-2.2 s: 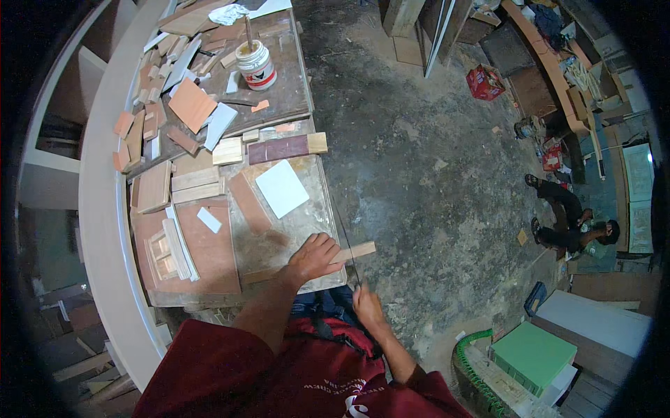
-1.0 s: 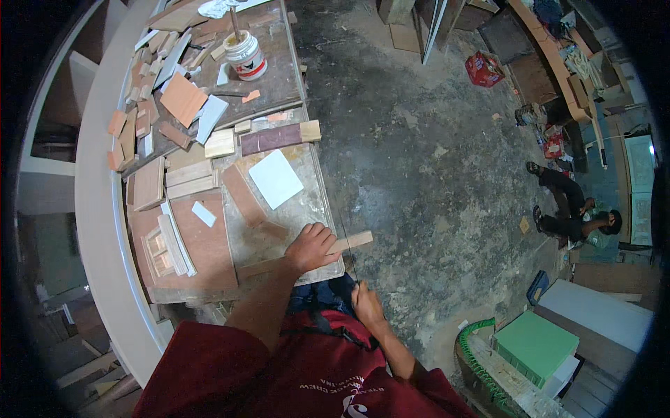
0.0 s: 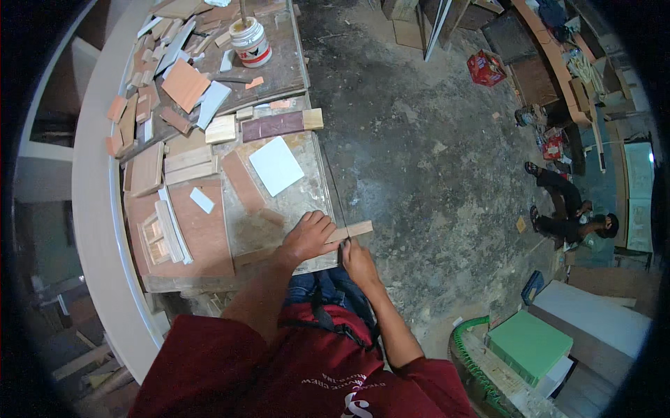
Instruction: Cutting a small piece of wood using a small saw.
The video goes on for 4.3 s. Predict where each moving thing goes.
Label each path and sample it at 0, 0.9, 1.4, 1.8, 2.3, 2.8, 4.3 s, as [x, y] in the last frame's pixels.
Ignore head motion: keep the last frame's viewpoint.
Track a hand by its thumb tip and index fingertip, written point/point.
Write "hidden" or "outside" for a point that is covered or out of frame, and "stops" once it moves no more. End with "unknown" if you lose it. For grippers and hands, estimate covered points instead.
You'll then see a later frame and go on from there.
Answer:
small thin-bladed hand saw: [342, 214] [347, 237] [346, 246] [342, 263] [347, 254] [348, 253] [339, 218]
right hand: [345, 245]/[350, 245] [354, 280]/[359, 281] [355, 289]/[360, 289] [345, 266]/[349, 263] [350, 276]/[355, 277] [351, 281]/[355, 283] [351, 252]/[341, 259]

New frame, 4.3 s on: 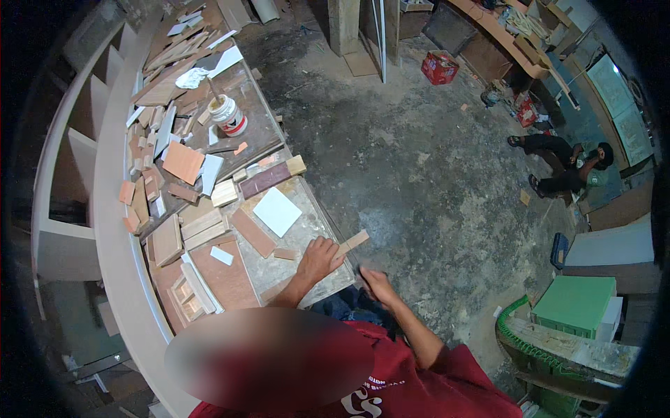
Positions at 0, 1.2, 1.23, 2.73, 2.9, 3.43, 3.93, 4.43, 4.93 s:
small thin-bladed hand saw: [344, 241] [343, 244] [344, 250] [337, 237] [343, 250] [351, 260] [345, 246] [336, 234] [342, 243]
right hand: [363, 267]/[357, 278] [360, 258]/[354, 269] [362, 266]/[356, 276] [358, 258]/[351, 267] [363, 270]/[356, 278] [369, 279]/[364, 289] [364, 266]/[358, 275] [359, 260]/[353, 269] [362, 266]/[356, 275]

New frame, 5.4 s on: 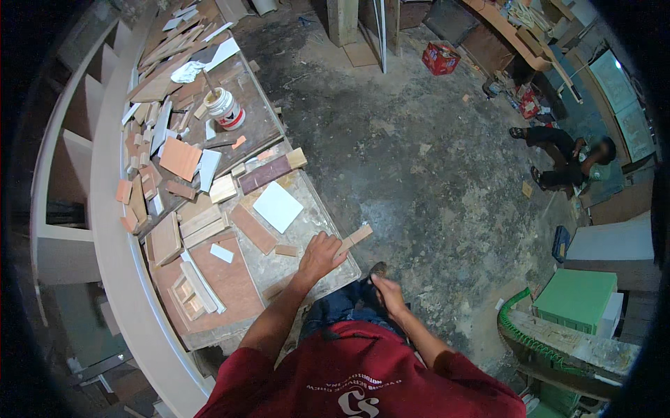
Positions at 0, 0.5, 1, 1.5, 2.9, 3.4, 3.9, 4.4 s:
small thin-bladed hand saw: [354, 252] [358, 253] [347, 237] [347, 232] [362, 258] [361, 249] [349, 228] [355, 236]
right hand: [372, 272]/[368, 283] [377, 277]/[373, 286] [370, 260]/[364, 269] [364, 252]/[359, 261] [377, 280]/[372, 289] [376, 270]/[372, 282] [369, 258]/[365, 269] [373, 265]/[371, 278]

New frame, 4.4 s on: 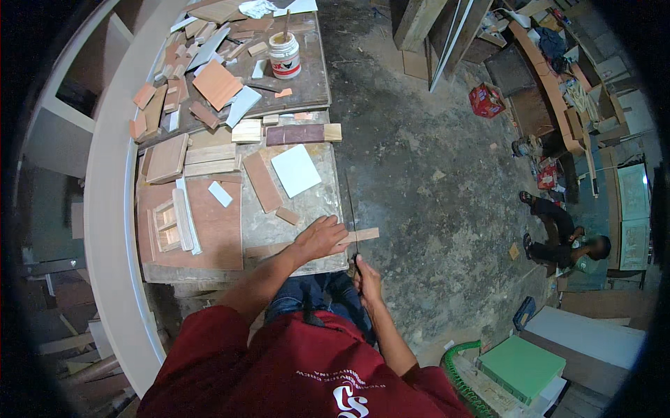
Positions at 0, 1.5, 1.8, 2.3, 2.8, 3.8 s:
small thin-bladed hand saw: [355, 230] [355, 235] [354, 251] [354, 239] [355, 237] [355, 244]

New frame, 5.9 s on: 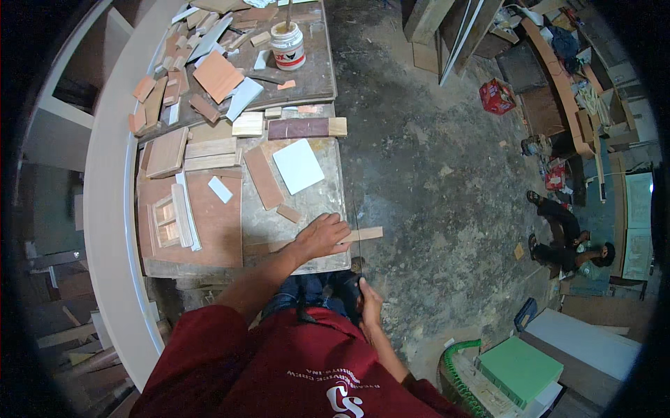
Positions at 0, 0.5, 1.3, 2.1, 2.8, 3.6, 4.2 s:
small thin-bladed hand saw: [359, 248] [359, 232] [360, 227] [361, 245] [358, 227] [360, 232] [360, 241]
right hand: [364, 274]/[355, 281] [366, 262]/[357, 272] [366, 260]/[356, 268] [363, 273]/[353, 279] [364, 255]/[353, 264] [364, 264]/[356, 276] [363, 266]/[356, 279]

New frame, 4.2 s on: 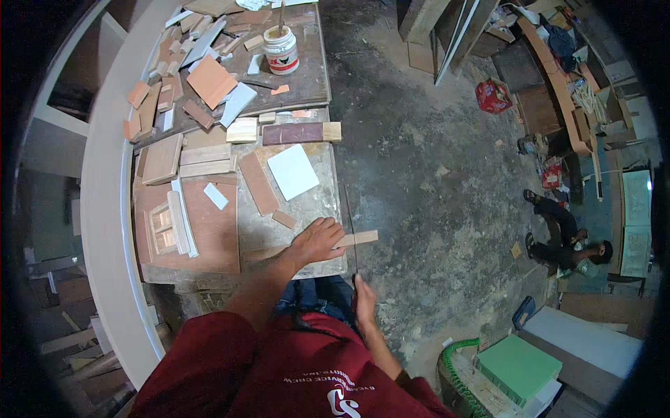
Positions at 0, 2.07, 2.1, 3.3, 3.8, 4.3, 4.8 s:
small thin-bladed hand saw: [355, 247] [349, 234] [351, 226] [350, 226] [351, 247] [352, 235] [352, 224]
left hand: [344, 249]/[339, 238] [338, 252]/[355, 239] [339, 252]/[356, 239] [343, 250]/[350, 234] stops
right hand: [359, 272]/[351, 285] [357, 268]/[350, 279] [358, 263]/[350, 273] [358, 256]/[349, 267] [356, 271]/[347, 281] [357, 263]/[348, 272] [357, 255]/[347, 263]

